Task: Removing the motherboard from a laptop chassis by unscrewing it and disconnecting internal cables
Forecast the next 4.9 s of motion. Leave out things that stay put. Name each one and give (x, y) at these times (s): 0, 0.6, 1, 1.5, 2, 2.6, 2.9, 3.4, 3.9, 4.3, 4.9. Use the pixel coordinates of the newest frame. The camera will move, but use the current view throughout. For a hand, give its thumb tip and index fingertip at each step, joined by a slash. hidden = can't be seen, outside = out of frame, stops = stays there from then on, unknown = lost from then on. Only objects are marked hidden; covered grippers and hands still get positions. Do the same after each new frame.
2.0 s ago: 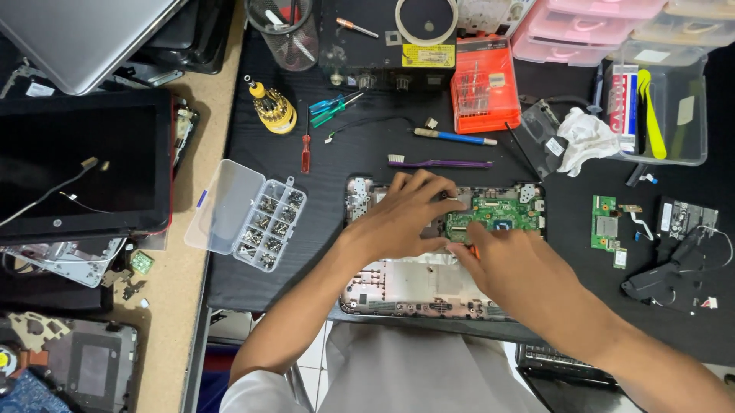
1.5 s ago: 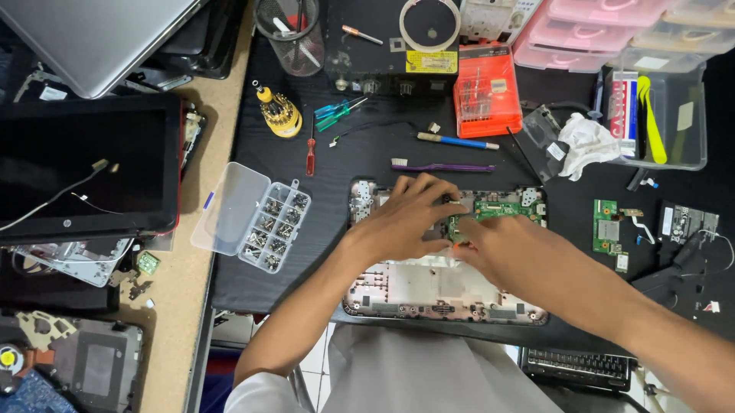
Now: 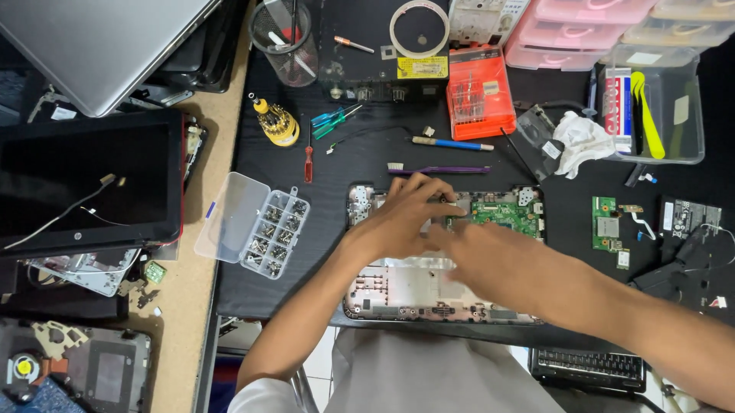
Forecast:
orange and black screwdriver: hidden hidden hidden hidden hidden hidden (454, 256) (486, 250) (519, 244) (511, 239) (519, 238)
left hand: (436, 247)/(456, 218) (442, 247)/(458, 218) (444, 242)/(465, 218) (448, 246)/(467, 219) (450, 249)/(460, 229) (450, 246)/(469, 217) (449, 254)/(465, 220) (448, 249)/(460, 218) (449, 248)/(459, 217) (453, 230)/(458, 224) (259, 211)/(283, 212)
right hand: (456, 267)/(442, 248) (459, 270)/(448, 248) (477, 257)/(459, 241) (495, 256)/(453, 231) (443, 253)/(446, 224) (467, 265)/(461, 270) (458, 259)/(470, 266) (473, 269)/(455, 260) (502, 257)/(511, 239) (505, 243)/(511, 232) (510, 238)/(520, 225)

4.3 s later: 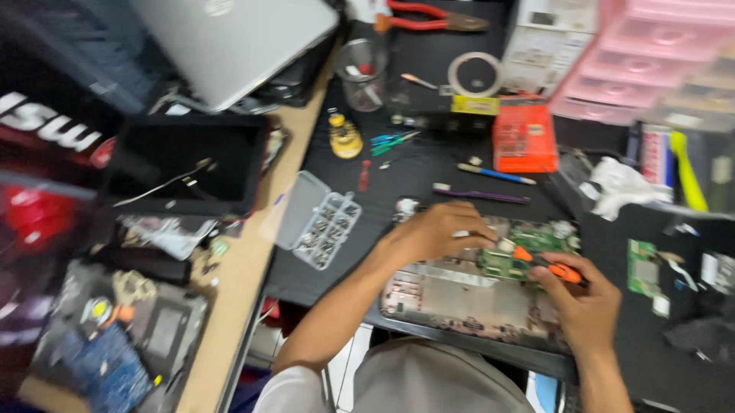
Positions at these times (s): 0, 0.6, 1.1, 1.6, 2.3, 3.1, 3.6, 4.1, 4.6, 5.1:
orange and black screwdriver: (546, 265) (553, 265) (555, 263) (555, 266) (616, 261) (640, 273) (645, 275) (638, 260) (624, 258) (614, 254)
left hand: (492, 244)/(496, 241) (321, 205)/(340, 210) (345, 200)/(339, 176) (330, 202)/(339, 180) (497, 283)/(519, 235) (507, 278)/(543, 241) (500, 278)/(539, 239) (513, 280)/(548, 262) (509, 282)/(551, 273) (509, 281)/(551, 274)
right hand: (539, 268)/(546, 259) (545, 264)/(555, 254) (544, 263)/(556, 251) (544, 263)/(556, 254) (619, 262)/(619, 256) (671, 276)/(647, 271) (673, 278)/(653, 273) (620, 257)/(627, 258) (607, 257)/(610, 259) (590, 256)/(610, 267)

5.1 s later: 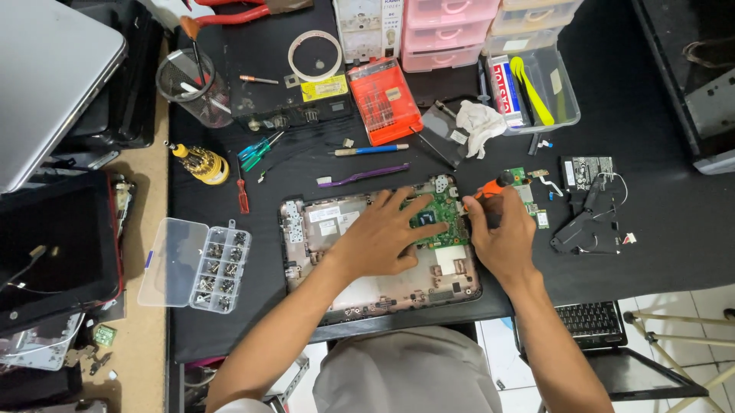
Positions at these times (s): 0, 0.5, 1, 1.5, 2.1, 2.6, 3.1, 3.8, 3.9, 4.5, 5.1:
orange and black screwdriver: (488, 192) (486, 186) (482, 200) (474, 205) hidden hidden hidden (463, 212) (465, 211) (498, 214) (434, 228)
left hand: (408, 251)/(442, 230) (405, 249)/(441, 229) (403, 249)/(440, 229) (406, 249)/(443, 229) (412, 248)/(443, 227) (413, 248)/(446, 228) (402, 251)/(441, 232) (406, 250)/(442, 230) (413, 249)/(445, 228) (415, 230)/(420, 197) (304, 237)/(307, 237)
right hand: (470, 201)/(488, 204) (464, 198)/(498, 162) (462, 202)/(483, 194) (465, 204)/(474, 212) (450, 207)/(469, 195) (464, 211)/(458, 209) (484, 212)/(475, 208) (470, 214)/(473, 211) (472, 221)/(472, 212) (487, 222)/(481, 208) (427, 237)/(423, 227)

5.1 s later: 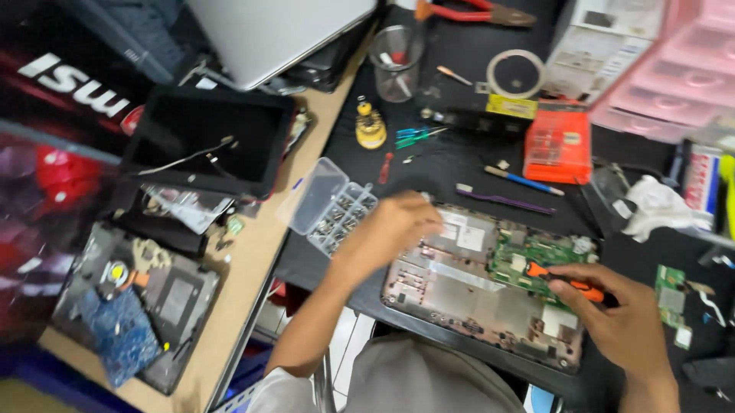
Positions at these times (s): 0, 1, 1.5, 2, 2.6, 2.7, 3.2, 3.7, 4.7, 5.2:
orange and black screwdriver: (565, 282) (682, 298) (653, 277) (650, 274) (622, 257) (624, 257) (621, 253) (603, 260) stops
left hand: (441, 229)/(441, 230) (525, 286)/(547, 268) (544, 300)/(567, 277) stops
right hand: (555, 286)/(551, 275) (669, 293)/(732, 284) (636, 279)/(667, 260) (638, 278)/(663, 260) (621, 250)/(638, 260) (618, 250)/(636, 262) (613, 262)/(615, 267) (601, 262)/(597, 250) (603, 262)/(605, 249) (608, 251)/(614, 243)

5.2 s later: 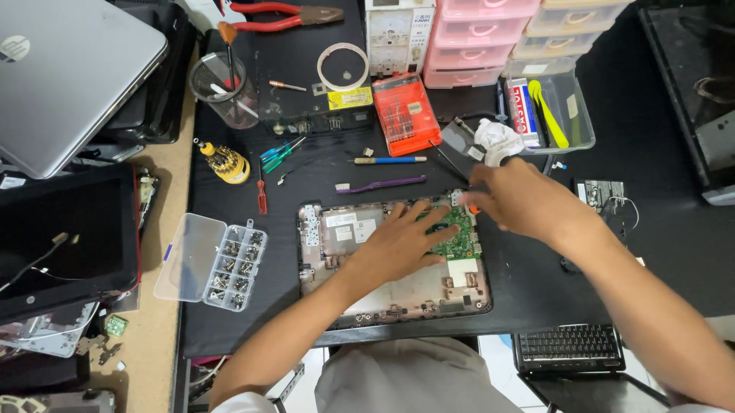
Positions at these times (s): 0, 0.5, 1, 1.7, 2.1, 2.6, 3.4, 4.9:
orange and black screwdriver: (474, 206) (515, 219) (469, 232) (520, 219) (504, 191) (413, 182) (405, 179) (405, 179)
green laptop motherboard: (438, 234) (438, 234) (438, 234) (438, 234) (438, 234) (438, 234) (437, 231) (403, 229)
left hand: (445, 261)/(456, 232) (431, 241)/(438, 213) (385, 232)/(400, 240) (228, 226)/(229, 217) (380, 267)/(381, 235) (405, 259)/(408, 226) (409, 261)/(420, 213) (392, 257)/(406, 199)
right hand: (471, 198)/(477, 187) (506, 221)/(510, 213) (461, 234)/(463, 222) (507, 211)/(513, 210) (503, 188)/(509, 182) (416, 183)/(412, 174) (447, 161)/(438, 156) (424, 261)/(410, 196)

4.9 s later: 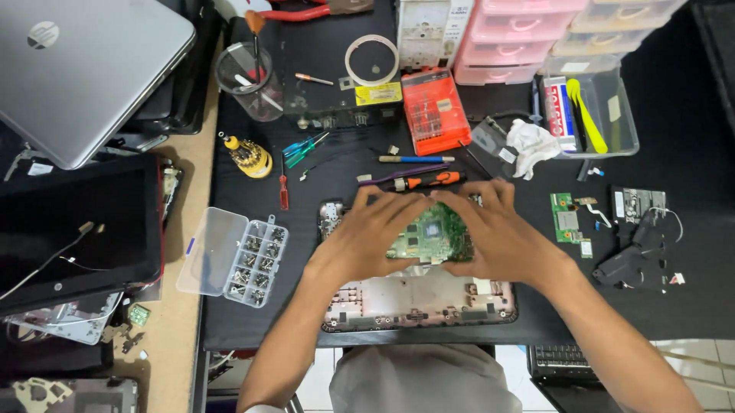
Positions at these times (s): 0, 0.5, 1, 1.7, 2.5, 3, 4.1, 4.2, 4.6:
green laptop motherboard: (426, 232) (370, 188) (330, 158) (373, 175) (420, 222) (417, 220) (420, 228) stops
purple toothbrush: (403, 173) (403, 173) (393, 177) (534, 187) (559, 249) (559, 247) (539, 215) (535, 210) (514, 220)
left hand: (415, 261)/(433, 203) (365, 226)/(355, 160) (338, 187)/(297, 135) (375, 203)/(353, 153) (414, 251)/(423, 198) (411, 248)/(419, 194) (413, 254)/(426, 205) stops
right hand: (446, 266)/(436, 198) (457, 172)/(453, 164) (419, 169)/(423, 170) (555, 197)/(545, 189) (569, 254)/(571, 249) (571, 254)/(577, 248) (528, 224)/(533, 214) (525, 217)/(525, 211) (509, 219)/(508, 218)

